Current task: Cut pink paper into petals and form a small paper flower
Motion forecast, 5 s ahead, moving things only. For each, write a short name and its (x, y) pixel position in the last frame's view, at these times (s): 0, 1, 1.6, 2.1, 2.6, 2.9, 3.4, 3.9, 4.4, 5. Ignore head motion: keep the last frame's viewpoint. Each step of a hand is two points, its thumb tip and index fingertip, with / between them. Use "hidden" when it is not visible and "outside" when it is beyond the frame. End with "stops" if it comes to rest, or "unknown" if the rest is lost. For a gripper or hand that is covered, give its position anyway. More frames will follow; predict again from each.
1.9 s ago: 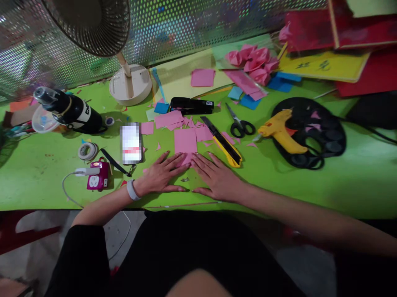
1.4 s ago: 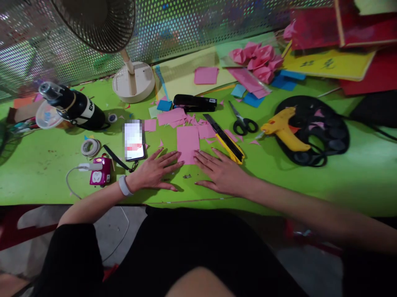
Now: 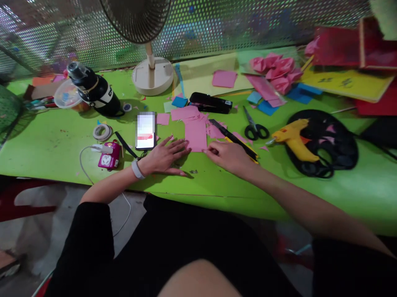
yellow and black utility knife: (236, 141) (235, 141) (229, 135) (226, 133) (223, 137) (223, 142) (220, 143) (216, 146) (211, 149) (203, 149)
left hand: (184, 177)/(193, 149) (191, 168)/(195, 140) (188, 163)/(193, 137) (188, 162)/(192, 137) (189, 161)/(192, 137) (189, 161)/(192, 137) (189, 162)/(192, 137) (190, 162)/(192, 136) (191, 163)/(193, 134) (191, 160)/(190, 123)
right hand: (206, 151)/(208, 154) (234, 147)/(232, 139) (225, 138)/(227, 126) (223, 138)/(220, 129) (223, 139)/(218, 132) (225, 143)/(216, 136) (224, 145)/(216, 138) (220, 148)/(211, 139) (215, 149)/(207, 141) (207, 148)/(200, 144)

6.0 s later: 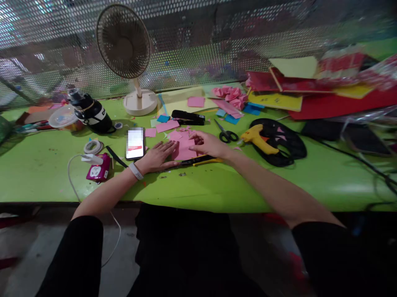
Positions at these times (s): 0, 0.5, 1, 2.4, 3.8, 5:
yellow and black utility knife: (200, 161) (200, 161) (200, 161) (215, 134) (212, 138) (212, 138)
folded pink paper sheet: (182, 147) (180, 146) (180, 146) (181, 151) (183, 151) (182, 157)
pink paper rectangle: (189, 145) (201, 98) (196, 103) stops
left hand: (179, 165)/(178, 143) (179, 165)/(178, 146) (179, 166)/(179, 147) (178, 170)/(178, 151) (175, 153)/(181, 150) (183, 157)/(176, 164)
right hand: (188, 148)/(188, 141) (203, 93)/(209, 95) (194, 117)/(195, 117) (209, 138)/(212, 133) (189, 150)/(191, 151) (189, 151)/(188, 141)

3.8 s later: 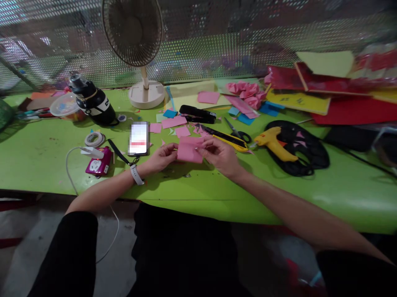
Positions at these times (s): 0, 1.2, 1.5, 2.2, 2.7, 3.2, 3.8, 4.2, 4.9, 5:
folded pink paper sheet: (190, 150) (189, 158) (189, 158) (188, 160) (182, 157) (180, 158) (182, 157) (181, 159) (183, 153) (183, 153)
left hand: (180, 152)/(187, 148) (190, 157)/(181, 164) (189, 157)/(180, 164) (184, 153)/(182, 152) (177, 149)/(176, 151) (176, 150)/(175, 152) (194, 199)/(186, 162) (186, 201)/(180, 164) (182, 194)/(181, 157) (184, 184)/(182, 151)
right hand: (196, 150)/(198, 150) (196, 151)/(196, 139) (195, 151)/(195, 139) (193, 151)/(191, 142) (183, 175)/(178, 152) (186, 185)/(178, 157) (190, 193)/(181, 163) (191, 192)/(182, 164) (211, 168)/(206, 146) (219, 147)/(220, 134)

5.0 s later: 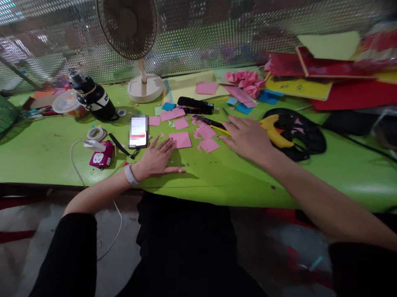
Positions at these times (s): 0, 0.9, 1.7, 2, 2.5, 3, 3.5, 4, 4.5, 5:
yellow and black utility knife: (217, 125) (231, 135) (220, 142) (217, 144) (216, 145) (212, 146) (210, 147) (207, 148) (209, 151) (206, 150)
right hand: (216, 137)/(217, 125) (239, 141)/(230, 136) (226, 145)/(214, 141) (222, 147)/(211, 141) (222, 148)/(211, 143) (218, 149)/(209, 145) (216, 149)/(207, 146) (214, 151)/(206, 148) (216, 153)/(209, 149) (213, 154)/(205, 150)

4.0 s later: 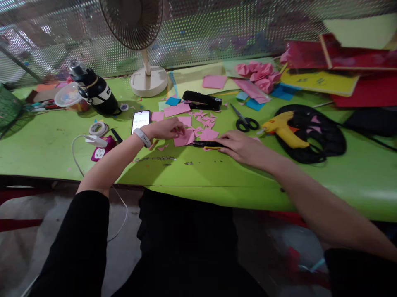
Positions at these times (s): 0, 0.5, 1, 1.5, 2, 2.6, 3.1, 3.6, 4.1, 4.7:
yellow and black utility knife: (212, 145) (214, 148) (210, 148) (208, 148) (204, 153) (228, 129) (232, 131) (238, 134) stops
folded pink paper sheet: (184, 138) (185, 139) (185, 138) (185, 138) (185, 138) (184, 137) (198, 130) (215, 73) (212, 81) (212, 81)
left hand: (181, 137)/(184, 136) (180, 137)/(184, 136) (180, 136)/(184, 136) (179, 137)/(183, 135) (180, 137)/(183, 136) (181, 141)/(177, 138) (194, 140)/(195, 124) (184, 133)/(183, 113) (182, 133)/(182, 130) (180, 134)/(182, 135)
right hand: (219, 148)/(211, 145) (221, 150)/(214, 146) (218, 151)/(210, 147) (215, 153)/(207, 150) (214, 156)/(202, 152) (231, 134)/(224, 130) (202, 136)/(202, 137) (218, 71)/(221, 68) (210, 87)/(209, 89) (184, 111)/(179, 112)

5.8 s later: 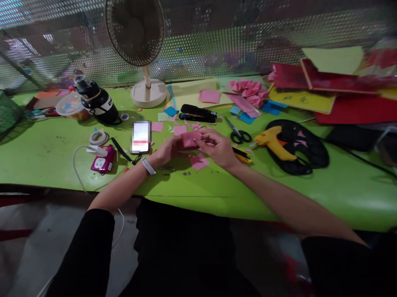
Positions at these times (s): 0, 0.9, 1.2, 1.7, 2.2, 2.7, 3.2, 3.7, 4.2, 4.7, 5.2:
pink paper strip: (190, 139) (195, 146) (194, 145) (195, 145) (194, 146) (193, 147) (193, 146) (193, 146) (194, 148) stops
left hand: (184, 136)/(194, 140) (197, 152)/(198, 151) (196, 151)/(197, 151) (196, 151)/(196, 146) (194, 146)/(188, 152) (194, 144)/(183, 153) (194, 145)/(189, 151) stops
right hand: (195, 142)/(197, 143) (199, 137)/(201, 141) (203, 135)/(200, 136) (196, 141)/(199, 145) (195, 142)/(198, 147) (195, 141)/(197, 147) (195, 142)/(196, 146) (196, 141)/(198, 146) (194, 144)/(198, 147) (203, 134)/(200, 146) (194, 143)/(197, 147)

